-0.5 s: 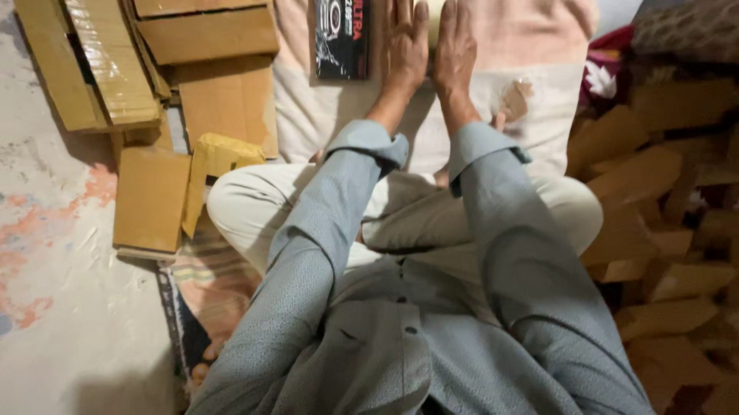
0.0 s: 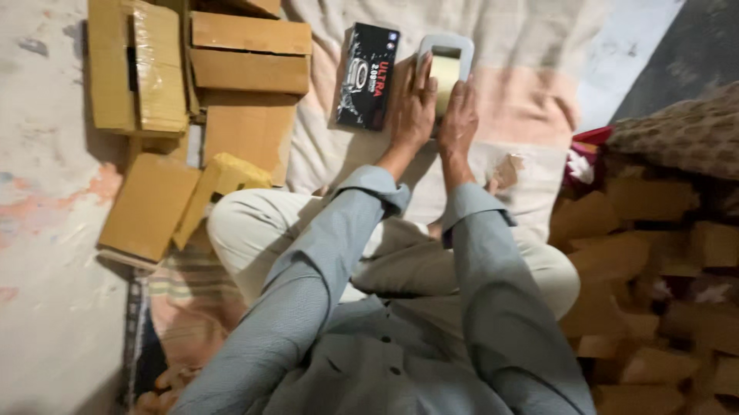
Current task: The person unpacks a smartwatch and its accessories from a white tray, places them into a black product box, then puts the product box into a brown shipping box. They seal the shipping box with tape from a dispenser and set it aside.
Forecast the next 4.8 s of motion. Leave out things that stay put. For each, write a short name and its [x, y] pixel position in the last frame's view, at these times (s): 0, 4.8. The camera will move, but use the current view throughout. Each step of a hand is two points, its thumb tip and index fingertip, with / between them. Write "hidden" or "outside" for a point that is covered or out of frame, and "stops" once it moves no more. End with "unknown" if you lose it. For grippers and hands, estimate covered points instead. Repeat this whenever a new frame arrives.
grey tape dispenser with tape roll: [443, 81] [448, 104]
right hand: [457, 86]/[466, 74] [446, 134]/[470, 105]

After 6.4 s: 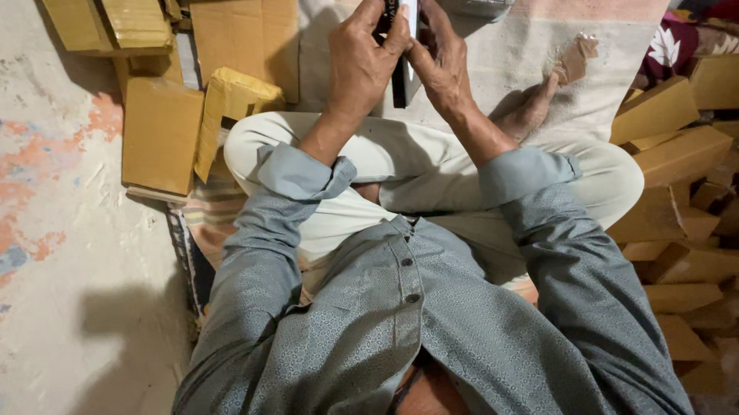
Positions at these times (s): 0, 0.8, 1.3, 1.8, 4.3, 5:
black ULTRA product box lid: [390, 29] outside outside stops
white plastic tray: [408, 48] outside outside stops

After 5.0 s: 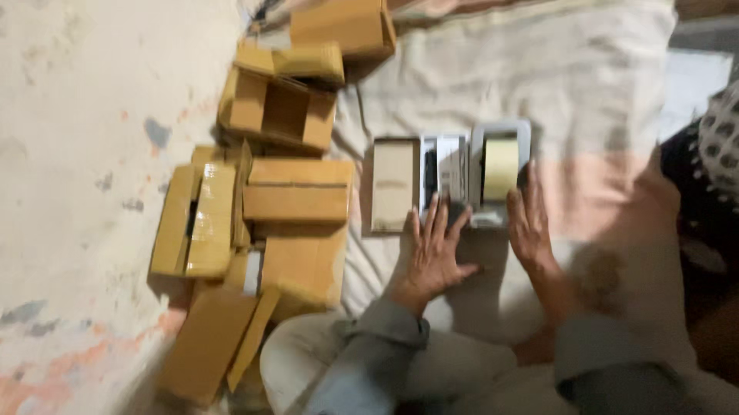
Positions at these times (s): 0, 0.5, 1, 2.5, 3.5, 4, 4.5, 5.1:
left hand: [480, 256]/[468, 191] [479, 251]/[464, 189] [481, 244]/[459, 185] [478, 246]/[454, 187] [476, 231]/[440, 180] [462, 222]/[423, 180] [447, 217]/[415, 174] [448, 223]/[417, 179]
right hand: [514, 175]/[534, 146] [507, 175]/[525, 149] [504, 171]/[523, 145] [502, 177]/[522, 150] [503, 176]/[527, 149] [504, 176]/[524, 148] [504, 177]/[526, 150] [539, 181]/[553, 141]

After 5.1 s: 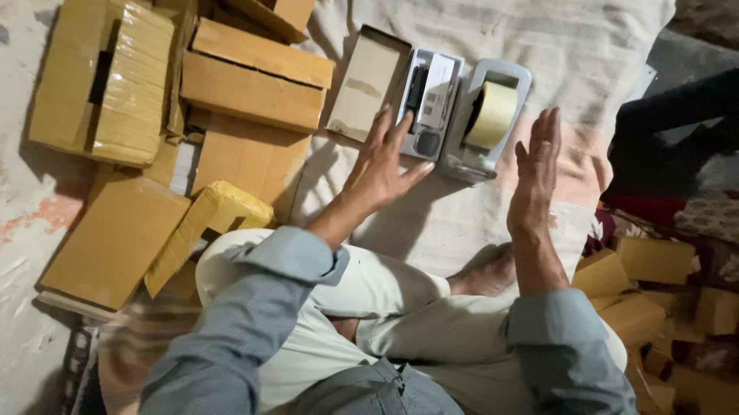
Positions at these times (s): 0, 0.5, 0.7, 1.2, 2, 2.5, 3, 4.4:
black ULTRA product box lid: [368, 84] [368, 84] [368, 84] [362, 68] [261, 84] [264, 152] stops
white plastic tray: [430, 104] [430, 104] [430, 104] [430, 104] [430, 104] [430, 104] [412, 99] [323, 97]
smartwatch body: [427, 143] [427, 143] [427, 143] [427, 143] [427, 143] [427, 143] [412, 142] hidden
black ribbed watch strap: [417, 88] [417, 88] [417, 88] [417, 88] [417, 88] [417, 88] [400, 86] [393, 109]
left hand: [427, 172]/[406, 115] [415, 124]/[397, 112] [410, 114]/[396, 99] [373, 122]/[339, 78] [241, 131]/[227, 96] [216, 123]/[188, 101] [402, 132]/[375, 109] [271, 126]/[352, 94]
right hand: [545, 147]/[557, 113] [502, 138]/[529, 116] [502, 139]/[524, 118] [507, 140]/[512, 124] [449, 163]/[440, 153] [447, 160]/[437, 151] [506, 146]/[511, 131] [514, 145]/[504, 134]

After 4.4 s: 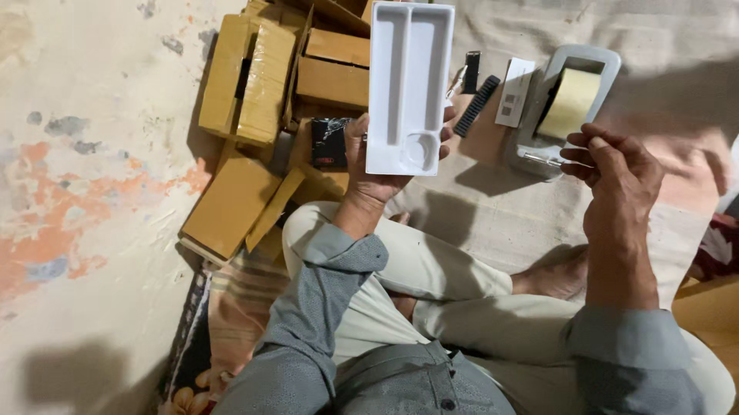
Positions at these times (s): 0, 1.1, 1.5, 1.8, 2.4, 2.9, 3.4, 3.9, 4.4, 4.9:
grey tape dispenser with tape roll: [566, 108] [574, 110] [630, 102] [642, 119] stops
white plastic tray: [409, 89] [465, 188] [465, 188] [465, 188] [465, 188] [470, 187] [507, 145] [500, 164] [494, 169] [479, 178]
smartwatch body: hidden [432, 124] [432, 124] [432, 124] [432, 124] [432, 124] [434, 129] [436, 133] [513, 193] [523, 159]
left hand: [365, 111]/[435, 88] [537, 120]/[532, 109] [587, 128]/[582, 109] [609, 132]/[597, 116] [437, 167]/[419, 174] [467, 165]/[475, 162] [445, 124]/[447, 110] [445, 141]/[433, 103] [496, 187]/[495, 140] [470, 165]/[471, 132]
right hand: [598, 140]/[589, 129] [607, 136]/[590, 115] [690, 142]/[651, 111] [702, 141]/[670, 121] [521, 196]/[523, 196] [494, 197]/[510, 222] [523, 189]/[539, 195] [510, 181]/[532, 163] [549, 167]/[509, 172] [556, 157]/[534, 143]

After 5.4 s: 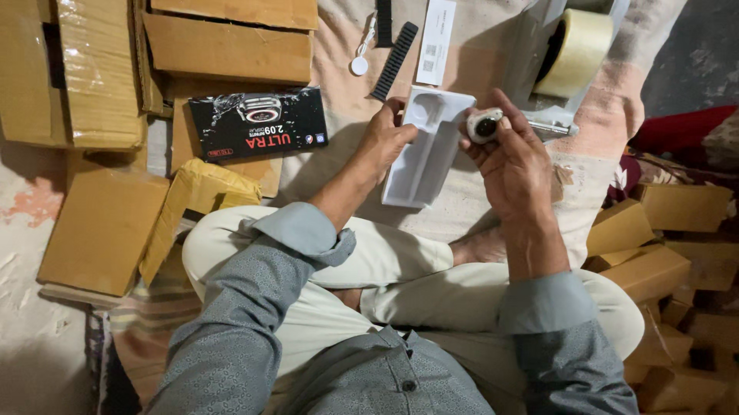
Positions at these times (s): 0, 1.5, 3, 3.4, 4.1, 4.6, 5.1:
white plastic tray: [427, 148] [437, 156] [434, 170] [444, 176] [445, 162] [441, 157] [419, 158]
smartwatch body: [485, 126] [538, 161] [470, 126] [462, 126] [434, 112] [434, 112] [410, 114]
left hand: [417, 129]/[418, 108] [418, 117]/[426, 122] [424, 116]/[435, 124] [432, 122]/[444, 124] [417, 106]/[438, 115] [415, 103]/[436, 110] [410, 108]/[409, 119]
right hand: [510, 119]/[495, 98] [618, 118]/[514, 84] [486, 132]/[487, 82] [472, 130]/[468, 91] [470, 142]/[459, 113] [463, 154]/[447, 112] [452, 151]/[454, 126]

